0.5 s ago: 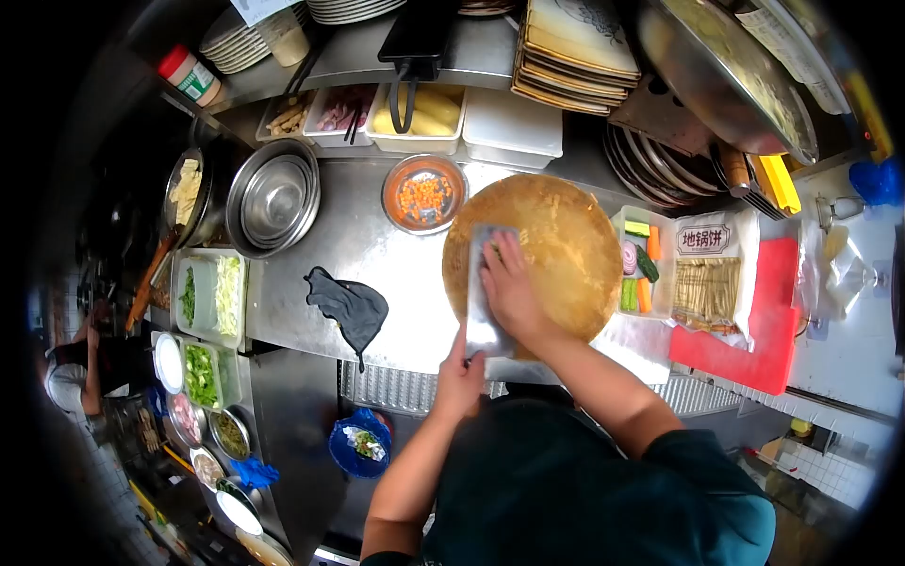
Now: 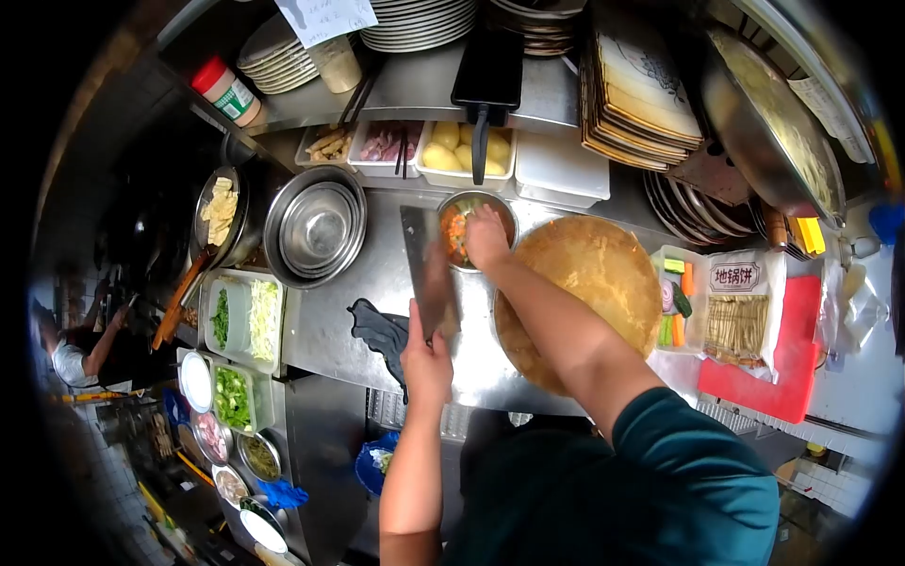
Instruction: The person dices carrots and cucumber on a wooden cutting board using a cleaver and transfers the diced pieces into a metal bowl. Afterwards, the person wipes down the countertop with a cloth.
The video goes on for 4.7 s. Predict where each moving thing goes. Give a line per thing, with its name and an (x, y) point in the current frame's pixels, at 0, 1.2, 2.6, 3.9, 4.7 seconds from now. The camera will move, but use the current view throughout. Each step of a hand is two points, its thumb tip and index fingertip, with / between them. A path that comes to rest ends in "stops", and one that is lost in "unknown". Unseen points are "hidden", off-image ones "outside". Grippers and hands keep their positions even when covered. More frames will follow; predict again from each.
cleaver with wooden handle: (428, 283) (555, 332) (577, 321) stops
small metal bowl of diced vegetables: (470, 231) (472, 238) (309, 338) stops
dark wiping cloth: (379, 334) (379, 334) (379, 334) (525, 215) (472, 350)
left hand: (437, 333)/(410, 299) (547, 371)/(543, 340) (313, 364)/(319, 367) (520, 235)/(533, 225) (480, 363)/(492, 348)
right hand: (467, 226)/(465, 215) (496, 224)/(493, 221) (584, 365)/(567, 346) (626, 499)/(634, 479) (644, 460)/(646, 444)

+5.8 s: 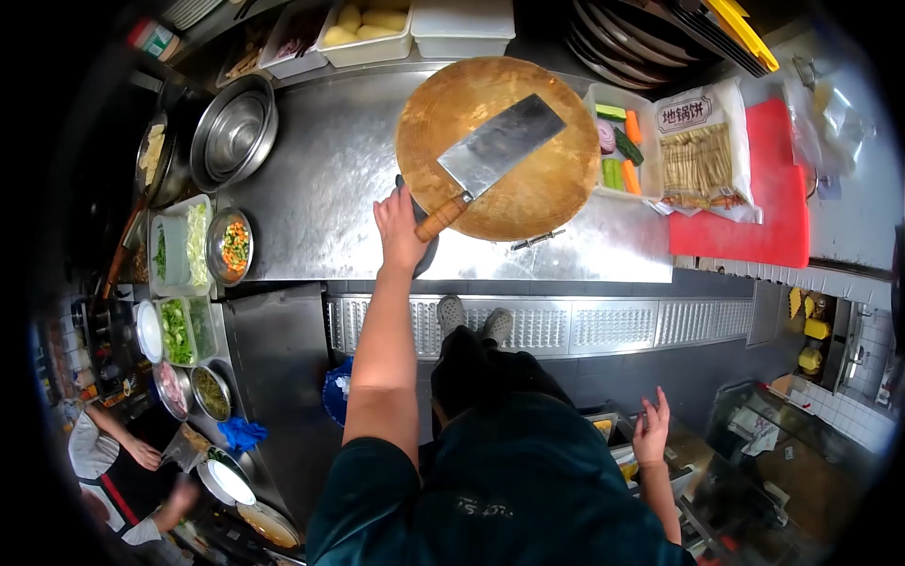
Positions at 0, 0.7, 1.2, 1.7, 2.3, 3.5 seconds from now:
cleaver with wooden handle: (493, 154) (493, 154) (493, 154) (493, 154) (493, 154) (477, 196)
dark wiping cloth: (417, 236) (368, 219) (369, 206) (260, 385) (457, 255) (546, 68)
left hand: (438, 226)/(407, 184) (359, 197)/(340, 183) (381, 196)/(375, 176) (268, 383)/(259, 385) (461, 309)/(432, 253) (456, 304)/(465, 265)
right hand: (642, 417)/(644, 400) (625, 421)/(625, 402) (612, 401)/(609, 382) (588, 377)/(583, 360) (535, 231)/(492, 212) (575, 84)/(567, 65)

